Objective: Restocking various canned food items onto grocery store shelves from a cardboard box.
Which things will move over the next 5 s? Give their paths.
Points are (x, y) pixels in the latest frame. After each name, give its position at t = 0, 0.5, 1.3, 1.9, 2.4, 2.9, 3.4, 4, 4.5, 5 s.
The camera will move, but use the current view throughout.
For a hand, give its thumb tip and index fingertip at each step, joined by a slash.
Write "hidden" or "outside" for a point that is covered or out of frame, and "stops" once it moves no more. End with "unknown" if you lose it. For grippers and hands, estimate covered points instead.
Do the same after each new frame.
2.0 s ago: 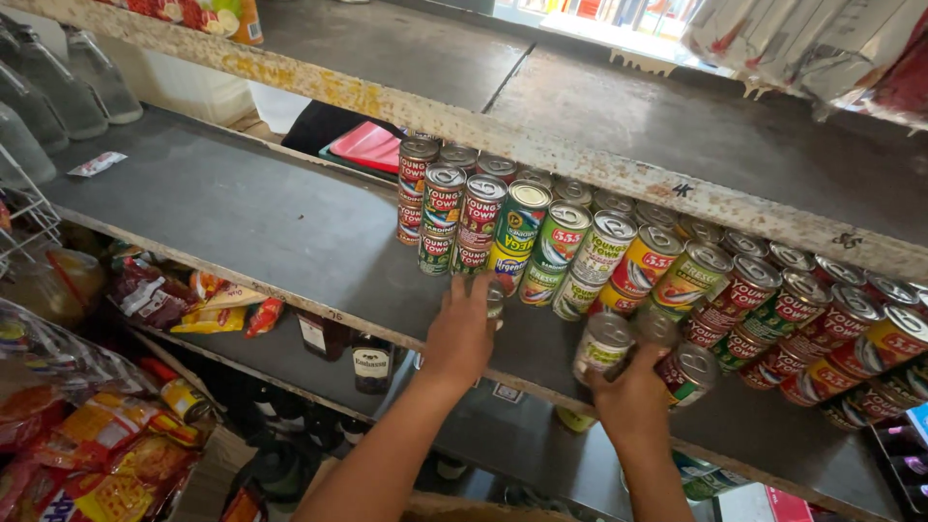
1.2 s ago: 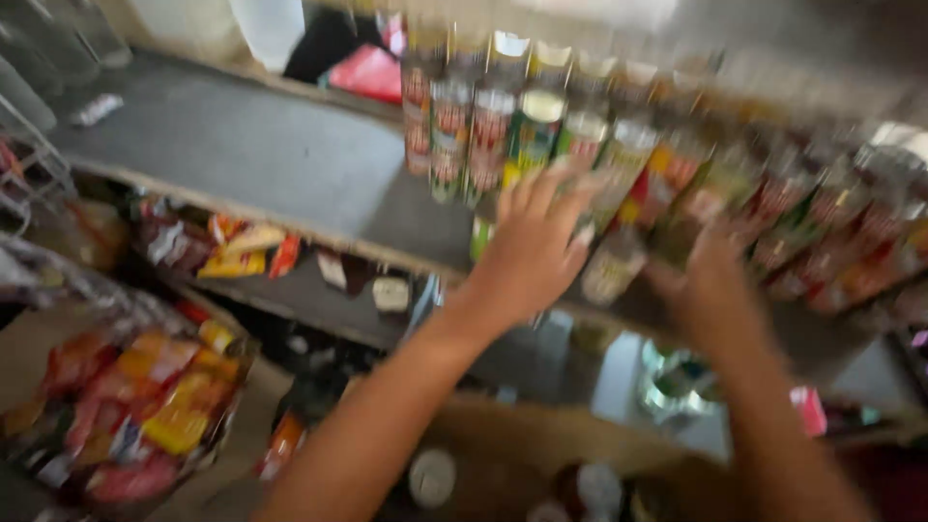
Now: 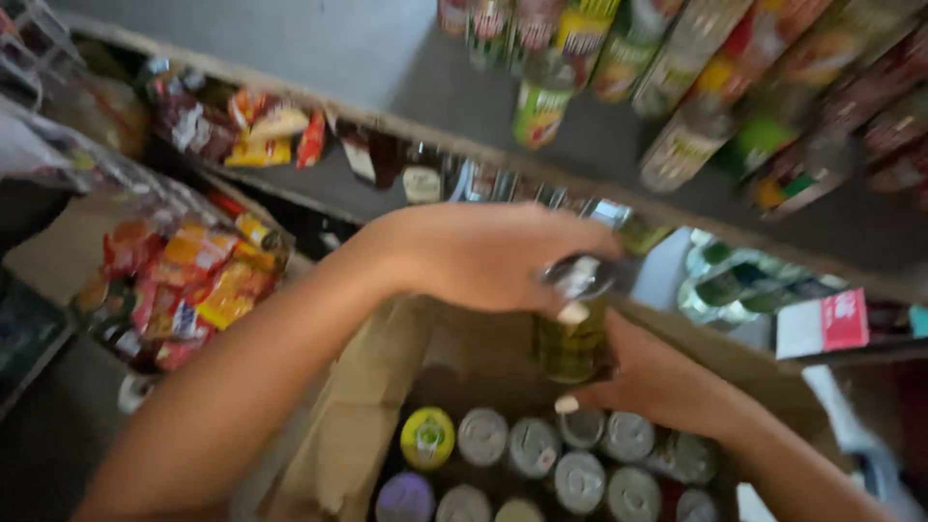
dark olive green can: (573, 322) (666, 130) (617, 150) (577, 167) stops
white Young's Town can: hidden hidden hidden hidden hidden hidden (539, 417) (540, 393) (523, 401) (523, 401)
left hand: (571, 321)/(616, 252) (683, 140)/(688, 37) (616, 156)/(636, 109) (557, 407)/(562, 398) (544, 404)/(543, 396) (541, 487)/(535, 446) (542, 423)/(540, 414) (521, 419)/(524, 413) (522, 407)/(544, 377) (511, 421)/(532, 388)
right hand: (560, 395)/(553, 314) (612, 184)/(653, 131) (666, 221)/(667, 193) (595, 467)/(577, 403) (586, 426)/(576, 374) (612, 430)/(591, 394) (607, 424)/(595, 390) (583, 471)/(565, 435) (579, 465)/(561, 432) (579, 519)/(547, 443)

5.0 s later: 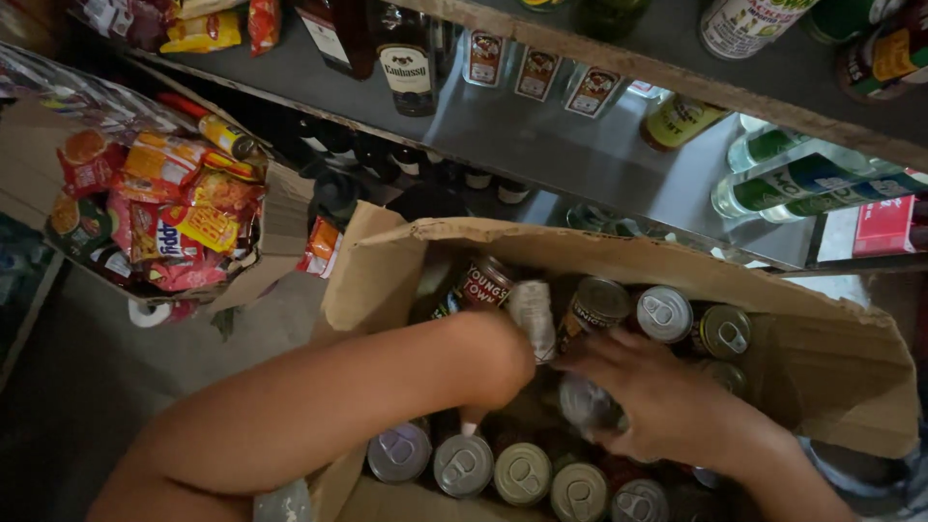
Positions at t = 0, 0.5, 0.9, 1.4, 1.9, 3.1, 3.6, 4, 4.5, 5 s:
dark green Young's Town sardine can: (476, 290) hidden hidden hidden hidden hidden hidden (924, 191) outside outside
dark green Young's Town sardine can: (584, 402) (574, 388) (577, 389) (580, 390) (583, 392) (571, 406) (624, 368) outside outside outside
left hand: (518, 341)/(541, 304) (510, 325)/(535, 283) (497, 325)/(511, 301) (507, 329)/(533, 296) (511, 312)/(529, 295) (514, 318)/(519, 303) (547, 356)/(579, 318) outside outside outside
right hand: (591, 437)/(558, 362) (587, 401)/(566, 344) (595, 388)/(571, 347) (603, 382)/(577, 341) (692, 320)/(695, 300) (579, 431)/(553, 355) (653, 373)/(620, 336) outside outside outside

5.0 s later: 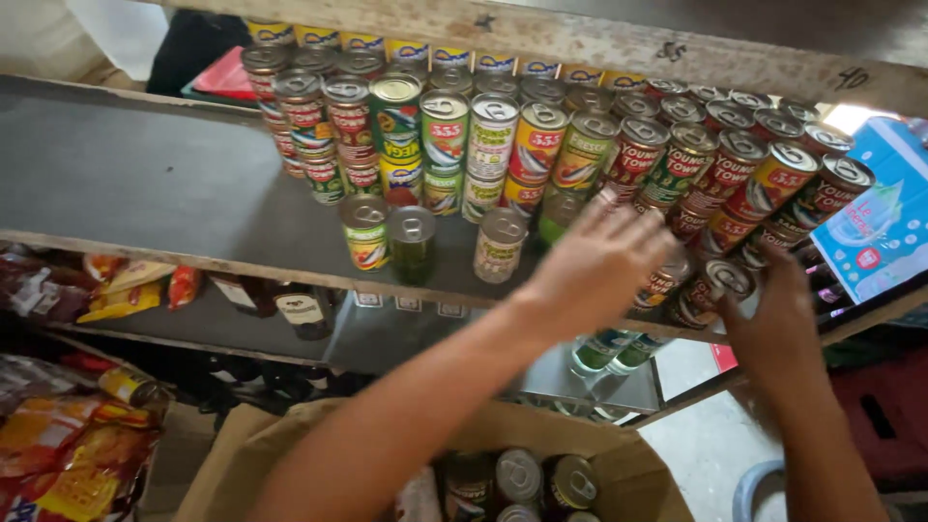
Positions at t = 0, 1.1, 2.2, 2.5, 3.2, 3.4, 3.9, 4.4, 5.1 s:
light green Fresca sardine can: (365, 232) hidden hidden (330, 226) (329, 228) (328, 229) (328, 229) (328, 229) (340, 224)
dark olive green can: (412, 245) (409, 227) (390, 225) (379, 240) (379, 240) (379, 240) (379, 240) (379, 240) (398, 223)
white Young's Town can: (499, 245) (499, 245) (425, 256) (417, 258) (417, 258) (417, 258) (417, 258) (417, 258) (435, 253)
bright green can: (558, 218) (546, 216) (540, 220) (543, 227) (525, 226) (526, 227) (517, 243) (475, 225) (463, 214)
red Young's Town can: (589, 254) (589, 254) (589, 254) (577, 260) (546, 273) (543, 272) (557, 257) (503, 253) (482, 256)
left hand: (634, 266)/(657, 236) (421, 248)/(408, 200) (414, 250)/(386, 199) (322, 184)/(317, 163) (347, 194)/(334, 177) (313, 181)/(308, 173) (344, 195)/(332, 187) (342, 188)/(345, 185) (440, 284)/(423, 217)
right hand: (714, 299)/(756, 247) (512, 259)/(522, 214) (516, 280)/(494, 240) (570, 238)/(590, 214) (530, 245)/(550, 204) (531, 241)/(554, 206) (599, 216)/(594, 196) (550, 220)/(514, 221) (506, 258)/(512, 247)

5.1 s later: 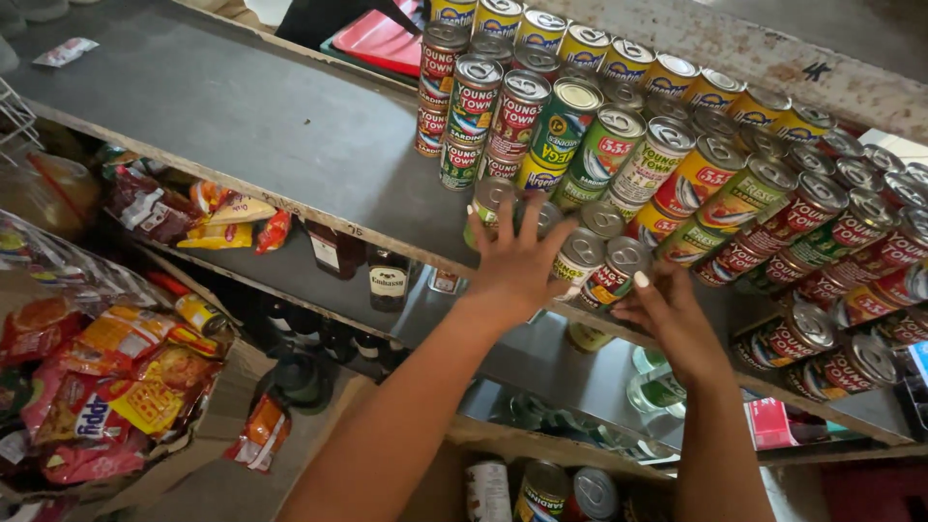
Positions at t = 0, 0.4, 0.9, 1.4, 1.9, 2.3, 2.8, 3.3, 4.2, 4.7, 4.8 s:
light green Fresca sardine can: (487, 212) (472, 200) (475, 191) (476, 201) stops
dark olive green can: (538, 222) (519, 211) (518, 207) (514, 223) stops
white Young's Town can: (576, 261) (550, 252) stops
bright green can: (599, 225) (569, 206) stops
red Young's Town can: (613, 273) (586, 252) stops
dark green Young's Town sardine can: (783, 336) (783, 336) (783, 336) (760, 324) (725, 297) (716, 297) (697, 301) (686, 309) (687, 309) (712, 317) (721, 315)
dark green Young's Town sardine can: (841, 367) (841, 367) (841, 367) (841, 367) (841, 367) (857, 357) (801, 260) (753, 263) (737, 261) (768, 261) (784, 247)
left hand: (568, 292)/(570, 222) (550, 279)/(554, 211) (544, 276)/(549, 211) (689, 315)/(705, 253) (699, 323)/(722, 282) (698, 322)/(690, 255) (684, 315)/(674, 268) (678, 316)/(677, 267) (678, 325)/(671, 264) (704, 317)/(713, 272) (714, 307)/(701, 259)
right hand: (639, 281)/(639, 269) (590, 296)/(608, 245) (683, 284)/(698, 246) (757, 330)/(781, 286) outside (806, 369)/(856, 343) (749, 280)/(803, 249) (716, 282)/(766, 255) (682, 308)/(694, 281) (702, 308)/(719, 278) (707, 302)/(725, 265)

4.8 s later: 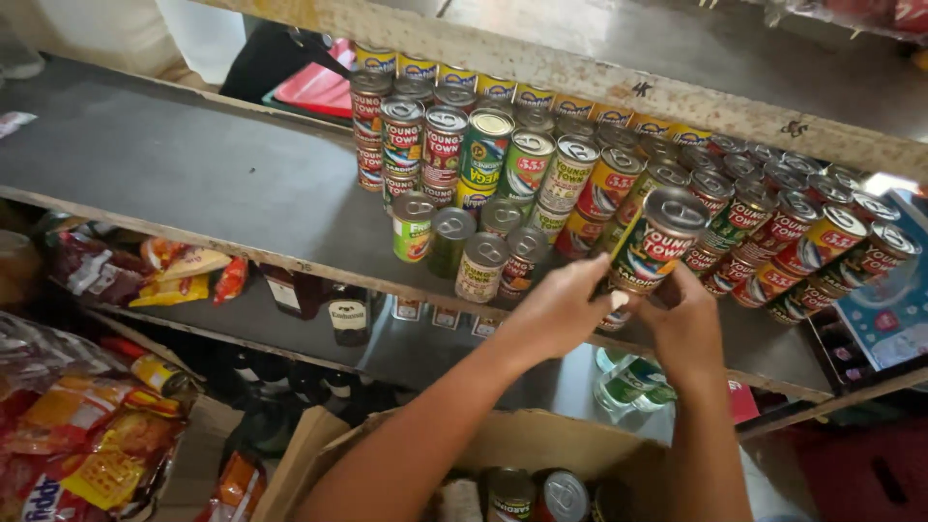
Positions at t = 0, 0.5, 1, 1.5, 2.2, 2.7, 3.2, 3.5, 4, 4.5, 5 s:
dark green Young's Town sardine can: (616, 302) (442, 235) (347, 237) (366, 239) (375, 220) (372, 200) (370, 191) (378, 187) hidden hidden hidden
dark green Young's Town sardine can: (657, 239) (442, 146) (321, 180) (347, 181) (359, 161) (356, 143) (358, 137) (362, 133) hidden hidden hidden
dark green Young's Town sardine can with yellow stripe: (509, 496) hidden hidden hidden hidden hidden hidden hidden hidden (520, 511) outside
left hand: (622, 299)/(609, 260) (447, 213)/(397, 161) (335, 227)/(307, 212) (361, 233)/(328, 212) (368, 212)/(345, 191) (369, 198)/(343, 177) (365, 198)/(342, 168) (385, 215)/(352, 163) (550, 515)/(551, 501) (488, 504)/(489, 496) (456, 507)/(462, 488)
right hand: (621, 297)/(632, 263) (448, 223)/(452, 195) (338, 229)/(345, 204) (356, 254)/(367, 220) (364, 235)/(353, 227) (339, 255)/(346, 204) (346, 252)/(346, 207) (365, 270)/(358, 236) (527, 355)/(519, 336) (542, 497)/(534, 475) outside

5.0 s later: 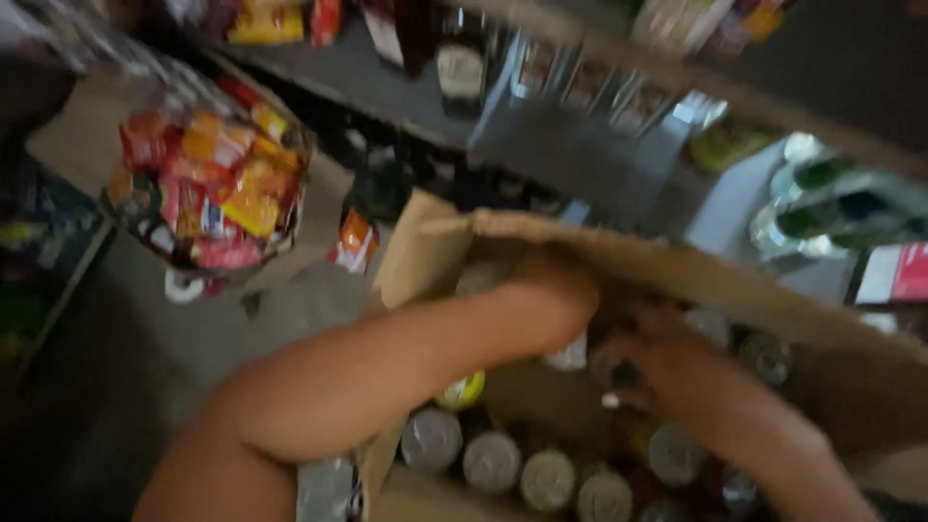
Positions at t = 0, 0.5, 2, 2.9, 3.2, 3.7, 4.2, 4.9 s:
dark green Young's Town sardine can with yellow stripe: (621, 370) (597, 373) (845, 63) stops
white Young's Town can: (568, 349) (568, 349) (543, 389) (585, 349) (584, 369) (644, 352) outside outside
left hand: (544, 322)/(553, 305) (543, 325)/(553, 302) (585, 362)/(585, 339) (554, 348)/(603, 317) (567, 363)/(586, 324) (588, 359)/(630, 286) (779, 244)/(751, 100) (681, 4)/outside
right hand: (617, 397)/(607, 362) (616, 412)/(580, 346) (676, 410)/(662, 357) (660, 426)/(645, 348) (590, 401)/(598, 325) (660, 364)/(657, 288) (888, 140)/(901, 2) outside

